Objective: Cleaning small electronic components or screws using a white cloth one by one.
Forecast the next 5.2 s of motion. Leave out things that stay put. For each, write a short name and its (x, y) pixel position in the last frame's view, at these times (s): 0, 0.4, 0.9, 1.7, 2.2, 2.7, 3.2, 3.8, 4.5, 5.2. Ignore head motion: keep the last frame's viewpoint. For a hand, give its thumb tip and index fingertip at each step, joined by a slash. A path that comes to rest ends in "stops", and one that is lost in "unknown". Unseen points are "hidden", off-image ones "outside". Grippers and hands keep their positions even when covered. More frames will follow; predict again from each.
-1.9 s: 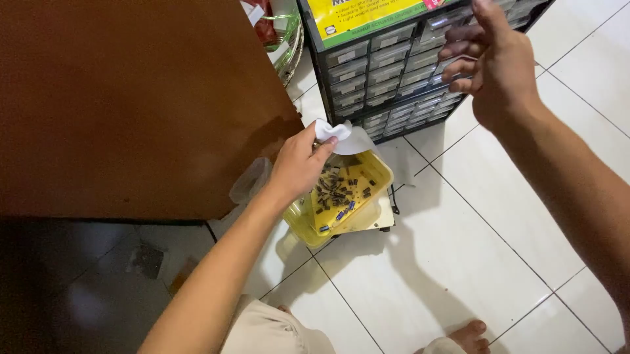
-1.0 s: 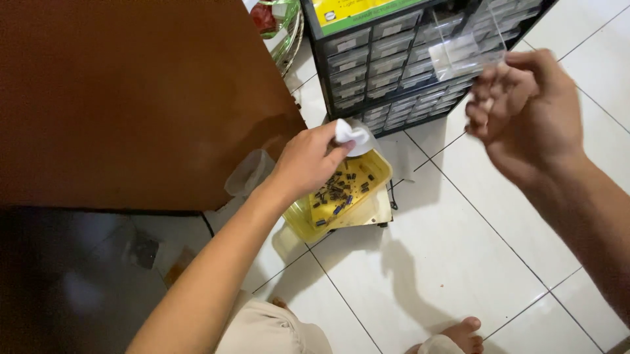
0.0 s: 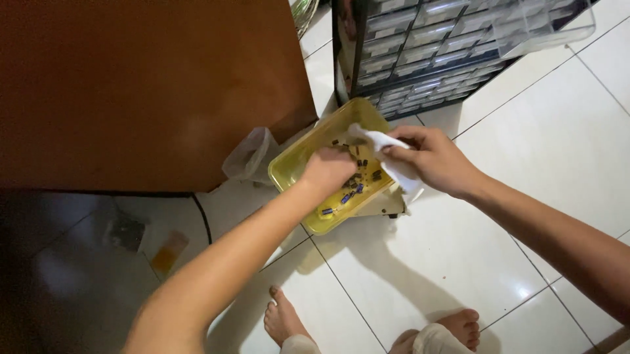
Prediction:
white cloth: (392, 157) (386, 156) (386, 156) (364, 167) (364, 168) (359, 165) (371, 157) (373, 163) (372, 169) (370, 163)
small dark capacitor: hidden hidden hidden (353, 139) (347, 134) (338, 136) (361, 150) hidden hidden hidden
left hand: (342, 166)/(339, 174) (335, 183)/(336, 186) (338, 180)/(339, 160) (354, 153)/(348, 129) (347, 144)/(336, 132) (342, 144)/(327, 134) (360, 160)/(349, 147) (356, 165)/(353, 151) (360, 163)/(366, 160) (350, 163)/(344, 153)
right hand: (387, 152)/(378, 148) (383, 147)/(374, 148) (387, 153)/(380, 145) (366, 158)/(362, 145) (358, 153)/(356, 145) (355, 152)/(355, 151) (369, 144)/(363, 141) (372, 162)/(372, 153) (372, 160)/(370, 156) (367, 173)/(363, 164)

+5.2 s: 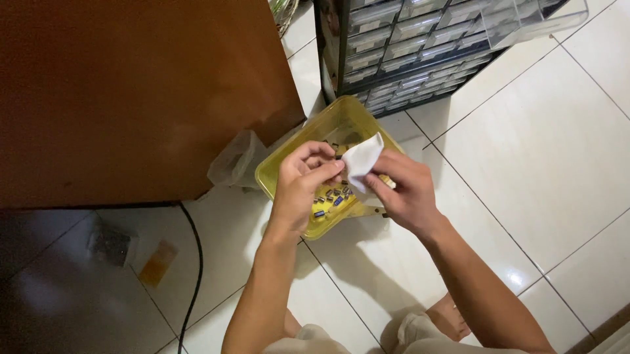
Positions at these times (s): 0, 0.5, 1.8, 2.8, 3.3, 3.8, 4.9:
left hand: (342, 164)/(335, 154) (341, 162)/(340, 156) (343, 161)/(340, 157) (350, 161)/(338, 161) (355, 164)/(344, 157) (357, 164)/(343, 149) (364, 166)/(361, 155)
right hand: (359, 173)/(355, 164) (365, 162)/(361, 155) (368, 157)/(364, 145) (369, 162)/(359, 158) (376, 164)/(365, 160) (371, 152)/(361, 152) (374, 152)/(369, 149)

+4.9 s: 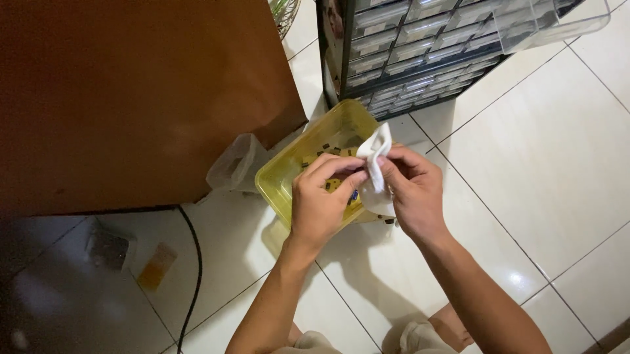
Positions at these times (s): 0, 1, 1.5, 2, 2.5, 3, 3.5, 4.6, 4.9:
white cloth: (376, 165) (409, 168) (407, 164) (369, 145) (366, 149) (371, 158) (361, 163) (362, 171) (362, 170)
left hand: (366, 173)/(363, 162) (543, 20)/outside (465, 43)/(474, 38) (326, 196)/(322, 197) (320, 183)/(319, 175) (349, 154)/(351, 141) (354, 159)/(351, 153) (343, 165)/(349, 161) (340, 159)/(343, 153)
right hand: (376, 157)/(370, 154) (411, 152)/(408, 153) (412, 150)/(414, 148) (363, 141)/(367, 138) (358, 146)/(361, 142) (373, 157)/(372, 150) (364, 161)/(357, 163) (357, 164)/(354, 160) (356, 163)/(358, 154)

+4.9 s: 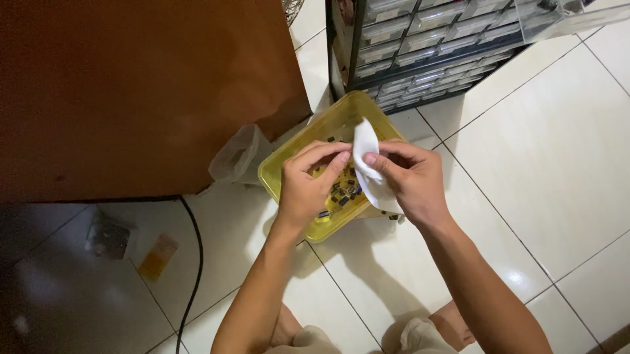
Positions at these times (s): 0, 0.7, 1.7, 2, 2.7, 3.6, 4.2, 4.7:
left hand: (347, 153)/(351, 147) (344, 157)/(338, 148) (355, 162)/(345, 158) (357, 166)/(349, 163) (353, 169)/(351, 165) (355, 169)/(345, 157) stops
right hand: (363, 157)/(365, 148) (362, 159)/(362, 153) (383, 151)/(376, 149) (376, 162)/(369, 164) (370, 164)/(367, 161) (366, 167)/(365, 156) stops

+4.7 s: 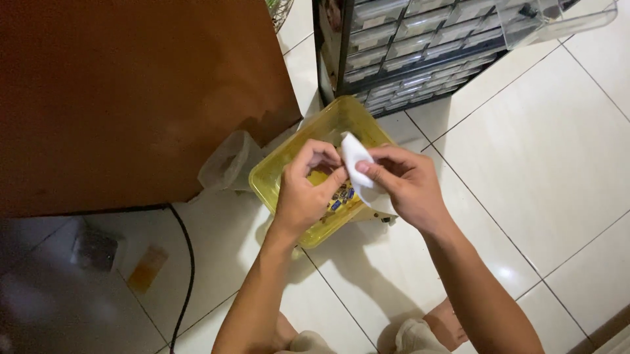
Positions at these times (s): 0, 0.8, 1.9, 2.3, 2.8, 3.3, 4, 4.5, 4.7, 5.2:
white cloth: (361, 170) (362, 162) (361, 170) (386, 162) (371, 177) (370, 177) (380, 184) (377, 183) (384, 185) (397, 161)
left hand: (347, 169)/(336, 160) (346, 161)/(334, 157) (350, 165)/(343, 157) (341, 161)/(332, 159) (351, 166)/(340, 161) (346, 170)/(348, 175) (343, 166)/(347, 157) (504, 12)/(511, 19) (488, 25)/(508, 33) (348, 92)/(369, 97)
right hand: (359, 167)/(358, 156) (366, 159)/(362, 151) (360, 163)/(357, 155) (389, 140)/(386, 135) (375, 164)/(370, 151) (374, 164)/(369, 150) (373, 165)/(375, 156) (370, 172)/(371, 162) (375, 171)/(377, 163) (394, 142)/(398, 135)

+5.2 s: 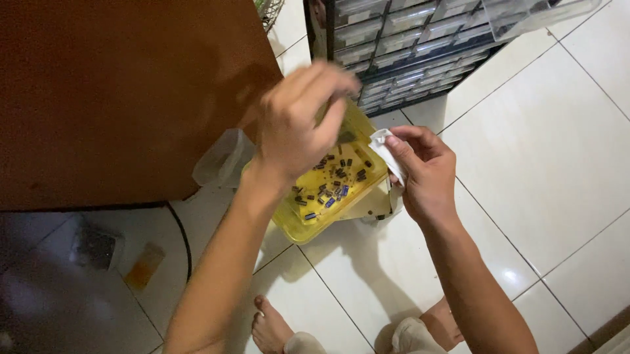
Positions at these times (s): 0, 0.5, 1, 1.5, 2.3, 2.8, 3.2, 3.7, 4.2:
white cloth: (388, 157) (368, 153) (373, 153) (370, 171) (372, 176) (371, 179) stops
small dark capacitor: hidden hidden (327, 151) (351, 150) (348, 145) (352, 146) (351, 147) (340, 153) (341, 155)
left hand: (335, 87)/(356, 91) (316, 165)/(320, 164) (336, 159)/(341, 152) (357, 161)/(353, 139) (361, 163)/(346, 143) (345, 163)/(342, 144) (345, 158)/(349, 150) (343, 159)/(338, 156) (342, 162)/(339, 158)
right hand: (385, 138)/(390, 131) (365, 137)/(369, 130) (374, 136)/(377, 130) (369, 144)/(366, 139) (363, 156)/(358, 140) (356, 155)/(358, 146) (355, 153)/(357, 145) (356, 155)/(348, 145) (349, 157)/(343, 146)

